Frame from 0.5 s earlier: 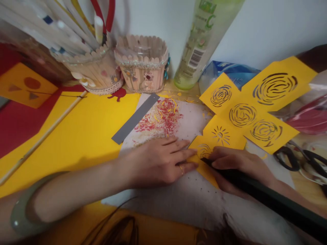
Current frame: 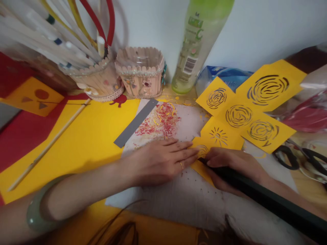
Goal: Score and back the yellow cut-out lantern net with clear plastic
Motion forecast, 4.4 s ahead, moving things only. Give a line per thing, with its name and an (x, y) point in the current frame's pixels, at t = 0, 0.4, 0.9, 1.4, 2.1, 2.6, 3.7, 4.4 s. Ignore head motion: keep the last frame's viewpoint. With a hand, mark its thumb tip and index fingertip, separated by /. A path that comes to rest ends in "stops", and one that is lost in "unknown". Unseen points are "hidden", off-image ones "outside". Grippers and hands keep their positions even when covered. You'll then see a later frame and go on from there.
yellow cut-out paper lantern net: (238, 116) (239, 115) (239, 116) (238, 116) (243, 115) (245, 115) (227, 105) (230, 106)
black utility knife: (261, 196) (263, 199) (266, 202) (265, 194) (274, 188) (279, 188) (307, 176) (310, 170)
left hand: (184, 163)/(197, 156) (184, 163)/(197, 156) (184, 163)/(197, 157) (183, 163)/(197, 157) (181, 162)/(191, 157) (182, 162)/(191, 157) (187, 194)/(203, 190) (191, 187)/(198, 186)

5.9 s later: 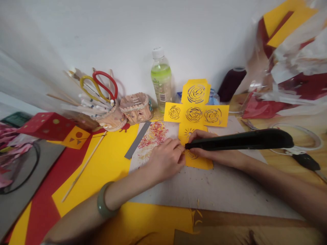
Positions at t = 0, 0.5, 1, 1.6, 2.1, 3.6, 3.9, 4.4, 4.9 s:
black utility knife: (238, 141) (239, 141) (239, 141) (238, 147) (237, 147) (239, 151) (240, 154) (240, 150) (240, 150)
left hand: (182, 154)/(183, 152) (183, 156)/(183, 157) (177, 156)/(184, 146) (179, 156)/(184, 151) (184, 158)/(183, 154) (176, 154)/(179, 155) stops
right hand: (191, 149)/(189, 145) (192, 149)/(190, 146) (193, 154)/(192, 150) (191, 157)/(188, 152) (191, 156)/(189, 152) (189, 153)/(187, 150) stops

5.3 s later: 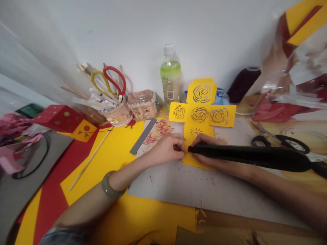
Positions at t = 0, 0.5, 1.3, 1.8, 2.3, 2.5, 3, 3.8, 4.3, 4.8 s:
yellow cut-out paper lantern net: (199, 116) (199, 115) (202, 115) (202, 115) (219, 120) (216, 120) (215, 121) (219, 127) (226, 134) (226, 147)
black utility knife: (247, 155) (246, 155) (258, 131) (259, 132) (275, 153) (271, 159) (264, 158) (255, 144) (273, 143) (269, 133)
left hand: (182, 154)/(183, 155) (181, 154)/(183, 156) (165, 127)/(161, 131) (186, 160)/(196, 140) (175, 139)/(193, 136) (179, 143)/(193, 146) (171, 133)/(175, 125) (173, 142)/(178, 135) (172, 140)/(176, 135) (180, 167)/(173, 141)
right hand: (194, 154)/(194, 151) (194, 154)/(193, 150) (206, 132)/(207, 130) (208, 133)/(208, 128) (217, 130)/(221, 124) (216, 133)/(222, 127) (205, 138)/(209, 133) (196, 147)/(197, 143) (205, 136)/(207, 133) (207, 137)/(204, 133)

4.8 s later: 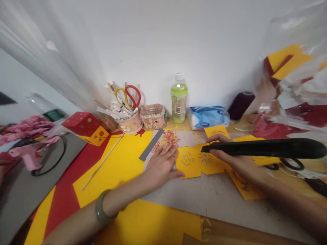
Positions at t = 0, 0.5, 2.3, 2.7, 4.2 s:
yellow cut-out paper lantern net: (227, 159) (233, 171) (224, 180) (223, 181) (237, 191)
black utility knife: (262, 148) (250, 147) (213, 187) hidden (236, 158)
left hand: (185, 176)/(178, 151) (180, 175)/(181, 151) (186, 175)/(188, 152) stops
right hand: (210, 148)/(207, 145) (204, 154)/(202, 150) (190, 172)/(191, 172) unknown

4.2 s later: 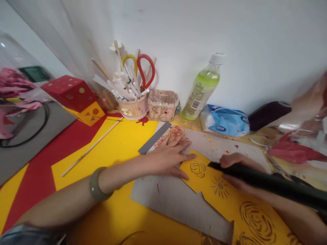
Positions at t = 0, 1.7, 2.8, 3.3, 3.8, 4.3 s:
yellow cut-out paper lantern net: (254, 218) (245, 148) (241, 148) (239, 144) (234, 141) (233, 141)
black utility knife: (267, 182) outside (287, 196) (264, 210) (235, 198) (232, 199)
left hand: (187, 181)/(196, 157) (198, 170)/(197, 173) (195, 181)/(197, 178) (194, 183)/(197, 178) (198, 180)/(199, 177) (197, 181)/(199, 176)
right hand: (220, 173)/(220, 169) (241, 176)/(243, 163) (217, 173)/(216, 167) (214, 178)/(215, 177) (211, 181)/(211, 175) (210, 183)/(210, 179)

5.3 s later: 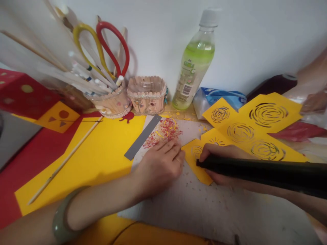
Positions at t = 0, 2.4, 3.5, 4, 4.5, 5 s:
yellow cut-out paper lantern net: (240, 133) (252, 190) (255, 202) (260, 220) (257, 217) (252, 210)
black utility knife: (261, 172) (228, 193) hidden (265, 182) (258, 201) hidden
left hand: (181, 159)/(183, 151) (191, 174)/(191, 152) (191, 173)/(193, 152) (188, 168)/(190, 162) (185, 169)/(191, 164) (186, 169)/(192, 164)
right hand: (206, 169)/(204, 164) (202, 172)/(202, 176) unknown

